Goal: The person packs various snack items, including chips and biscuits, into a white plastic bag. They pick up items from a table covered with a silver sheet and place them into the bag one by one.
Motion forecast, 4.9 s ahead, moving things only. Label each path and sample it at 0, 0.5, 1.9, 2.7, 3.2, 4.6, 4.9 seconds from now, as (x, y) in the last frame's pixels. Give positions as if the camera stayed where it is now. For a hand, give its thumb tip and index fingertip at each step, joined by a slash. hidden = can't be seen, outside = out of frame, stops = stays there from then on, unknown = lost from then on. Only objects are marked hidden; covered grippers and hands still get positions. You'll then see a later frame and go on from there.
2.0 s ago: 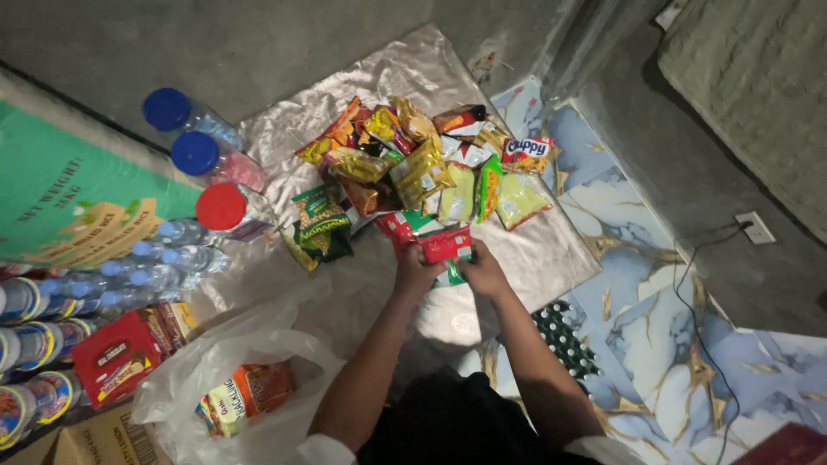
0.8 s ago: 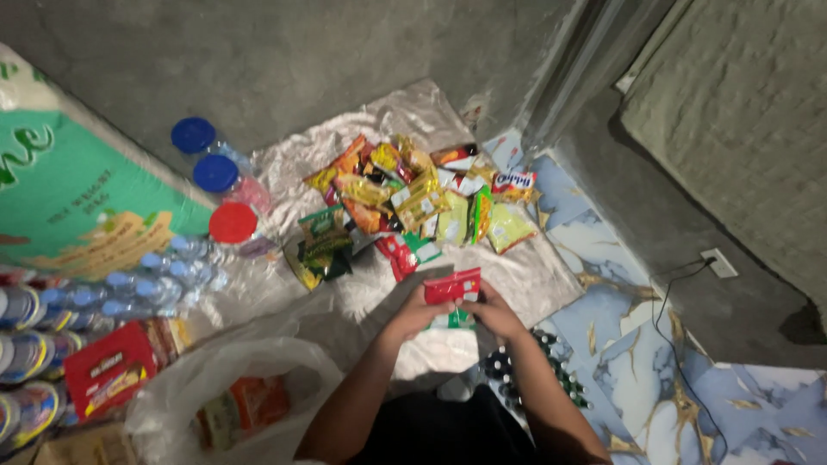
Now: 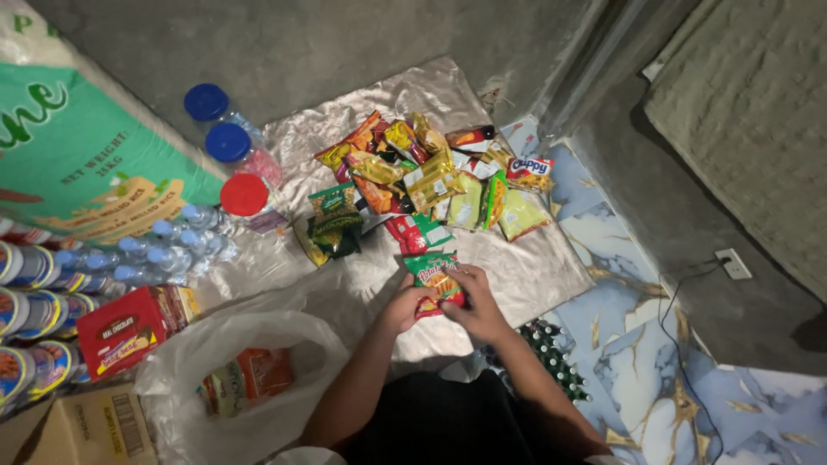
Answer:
red and green potato fries packet: (433, 280) (420, 282) (425, 312) (440, 306) hidden hidden hidden
red and green potato fries packet: (417, 234) (417, 234) (433, 268) (429, 283) (427, 331) stops
bright green snack packet: (492, 199) (492, 199) (492, 199) (492, 199) hidden (422, 248) (423, 264)
pale yellow snack packet: (523, 213) (523, 213) (523, 213) (523, 213) (552, 208) (464, 253) (464, 253)
red and blue Chippy packet: (529, 172) (529, 172) (529, 172) (529, 172) (544, 169) (489, 199) (485, 219)
large gold snack packet: (433, 182) (433, 182) (433, 182) (433, 182) (433, 182) (433, 182) (405, 178)
left hand: (433, 290)/(431, 269) (420, 303)/(405, 274) (404, 271)/(390, 254) (423, 276)/(403, 260) (562, 171)/(558, 143) (478, 220)/(485, 204) (416, 179)/(399, 155)
right hand: (444, 308)/(447, 271) (428, 317)/(418, 284) (433, 262)/(424, 259) (444, 270)/(455, 264) (577, 189)/(592, 179) (480, 220)/(493, 205) (450, 161)/(467, 135)

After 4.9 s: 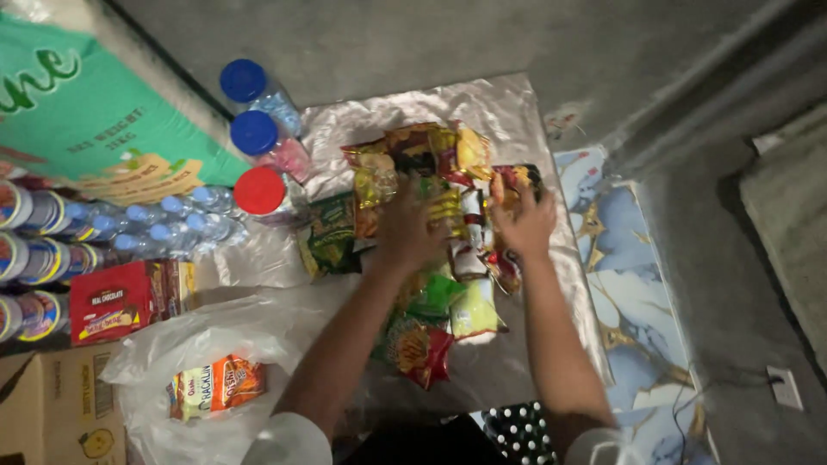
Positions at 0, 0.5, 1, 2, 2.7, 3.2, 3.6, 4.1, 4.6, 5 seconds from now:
red and green potato fries packet: hidden hidden hidden hidden hidden (352, 360) (294, 399) (242, 396) (221, 376) (230, 364)
red and green potato fries packet: (413, 349) (413, 349) (413, 349) (449, 319) (450, 316) (430, 309) (429, 323) (335, 309) (361, 296) (356, 297)
large gold snack packet: (439, 209) (426, 251) stops
small gold snack packet: (375, 177) (356, 165) (368, 190) (380, 199) stops
golden yellow snack packet: (473, 152) (439, 139) (443, 167) (452, 182) stops
left hand: (448, 225)/(437, 191) (385, 188)/(340, 157) (397, 211)/(348, 181) (392, 326)/(380, 304) (420, 342)/(411, 321) (354, 370)/(358, 359) (292, 435)/(291, 381) (229, 370)/(226, 345) (205, 380)/(208, 366) (220, 379)/(217, 354)
right hand: (494, 207)/(521, 182) (407, 161)/(438, 122) (424, 196)/(438, 155) (418, 352)/(446, 321) (407, 374)/(418, 362) (397, 380)/(382, 359) (364, 417)/(343, 389) (265, 390)/(269, 365) (287, 379)/(292, 345) (305, 366)/(309, 358)

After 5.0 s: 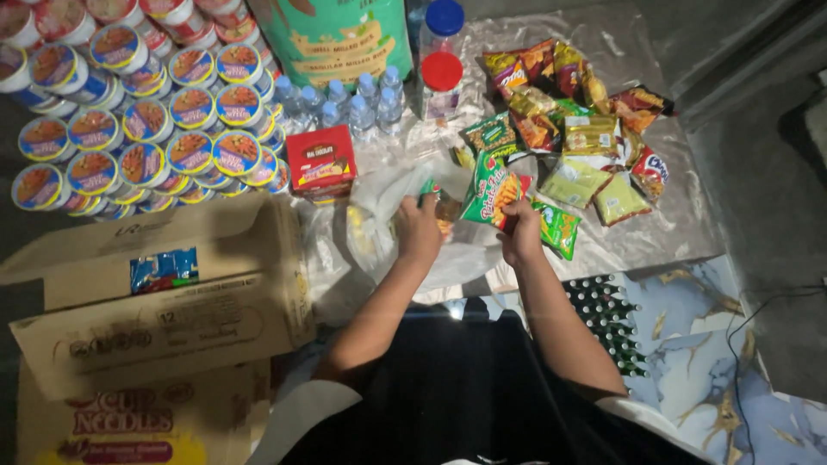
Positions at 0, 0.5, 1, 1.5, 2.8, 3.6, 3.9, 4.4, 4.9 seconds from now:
red and green potato fries packet: (437, 209) (422, 215) hidden hidden (424, 223) stops
red and green potato fries packet: (496, 194) (451, 218) (453, 212) (452, 226) (444, 212) stops
left hand: (432, 218)/(430, 197) (418, 220)/(421, 221) (445, 219)/(438, 209) (441, 240)/(456, 229) (419, 255)/(409, 198) (390, 223)/(375, 214) (386, 225)/(377, 215) (372, 211)/(367, 206) (414, 226)/(410, 201)
right hand: (509, 207)/(506, 205) (469, 221)/(466, 223) (451, 233)/(466, 223) (480, 220)/(478, 207) (429, 225)/(456, 197) (410, 240)/(408, 230) (386, 216)/(404, 217) (401, 206)/(405, 200) (463, 219)/(457, 213)

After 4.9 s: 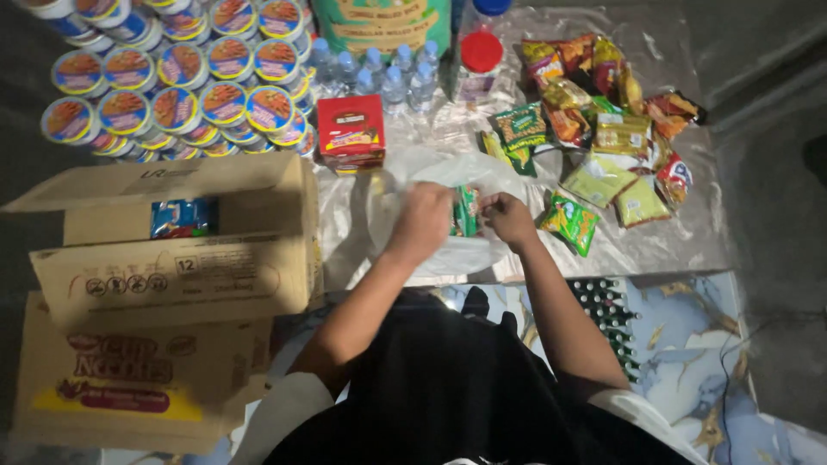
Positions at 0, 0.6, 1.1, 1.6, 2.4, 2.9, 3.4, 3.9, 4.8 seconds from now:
bright green snack packet: (570, 222) (570, 222) (562, 231) (567, 228) (546, 184) (496, 199) (498, 211) (493, 200) (498, 193)
white plastic bag: (446, 217) (441, 223) (442, 221) (430, 225) (448, 212) (455, 215) (459, 204) (459, 204) (451, 207)
left hand: (443, 212)/(444, 187) (482, 230)/(483, 213) (545, 225)/(546, 210) (566, 232)/(550, 202) (525, 226)/(510, 188) (500, 268)/(505, 262) (484, 220)/(489, 205) (472, 218)/(480, 192) (450, 255)/(446, 243)
right hand: (489, 212)/(483, 206) (506, 228)/(503, 229) (562, 214)/(560, 209) (568, 239)/(588, 237) (554, 187)/(567, 170) (498, 216)/(504, 199) (491, 214)/(504, 198) (497, 199)/(511, 189) (463, 219)/(464, 191)

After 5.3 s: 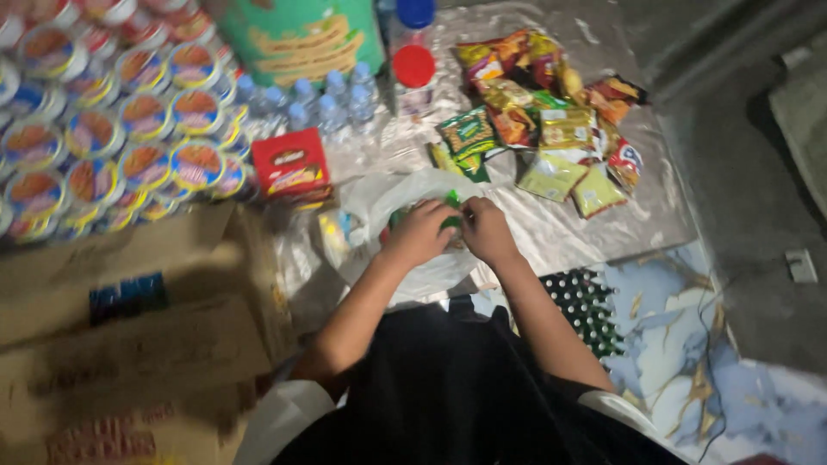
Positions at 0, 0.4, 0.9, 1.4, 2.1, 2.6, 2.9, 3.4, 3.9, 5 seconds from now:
pale yellow snack packet: (552, 176) (552, 176) (548, 182) (561, 199) (435, 234) (398, 261) hidden hidden hidden hidden
white plastic bag: (407, 235) (440, 221) (422, 228) (422, 228) (410, 235) (398, 230) (382, 243) (400, 244) (425, 215) (419, 226)
left hand: (452, 231)/(458, 215) (540, 218)/(542, 202) (545, 197)/(531, 165) (556, 203)/(570, 179) (405, 269)/(405, 267) (385, 287)/(391, 287) (386, 286)/(400, 280) (332, 245)/(312, 232) (378, 237)/(376, 238) (362, 259)/(366, 256)
right hand: (465, 218)/(465, 211) (554, 219)/(560, 214) (565, 200)/(579, 174) (571, 215)/(571, 173) (449, 233)/(446, 217) (409, 273)/(409, 258) (391, 276)/(383, 273) (395, 273)/(385, 270) (406, 251)/(395, 248) (398, 248)/(385, 239)

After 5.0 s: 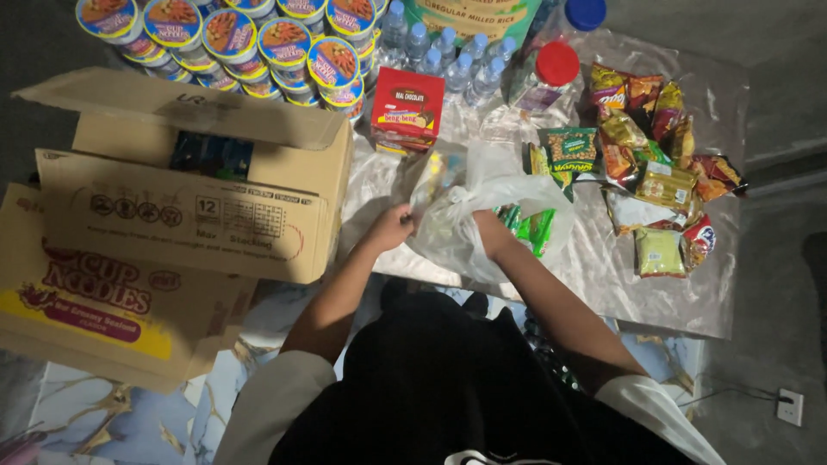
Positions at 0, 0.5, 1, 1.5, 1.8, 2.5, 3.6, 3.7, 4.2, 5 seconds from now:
white plastic bag: (481, 217) (479, 213) (477, 215) (467, 214) (467, 219) (468, 219) (459, 213) (461, 216) (467, 214) (512, 203)
left hand: (413, 222)/(417, 221) (424, 236)/(410, 222) (424, 241)/(404, 222) (435, 246)/(426, 244) (444, 253)/(432, 252) (409, 207)/(418, 216) (398, 205)/(418, 219) (396, 206)/(417, 216) (397, 208)/(410, 225) (565, 229)/(568, 204)
right hand: (458, 227)/(449, 214) (458, 229)/(449, 219) (447, 231)/(437, 216) (430, 237)/(418, 221) (453, 248)/(441, 233) (508, 285)/(491, 265) (446, 256)/(435, 235) (446, 257)/(435, 236) (462, 250)/(454, 237) (583, 225)/(573, 217)

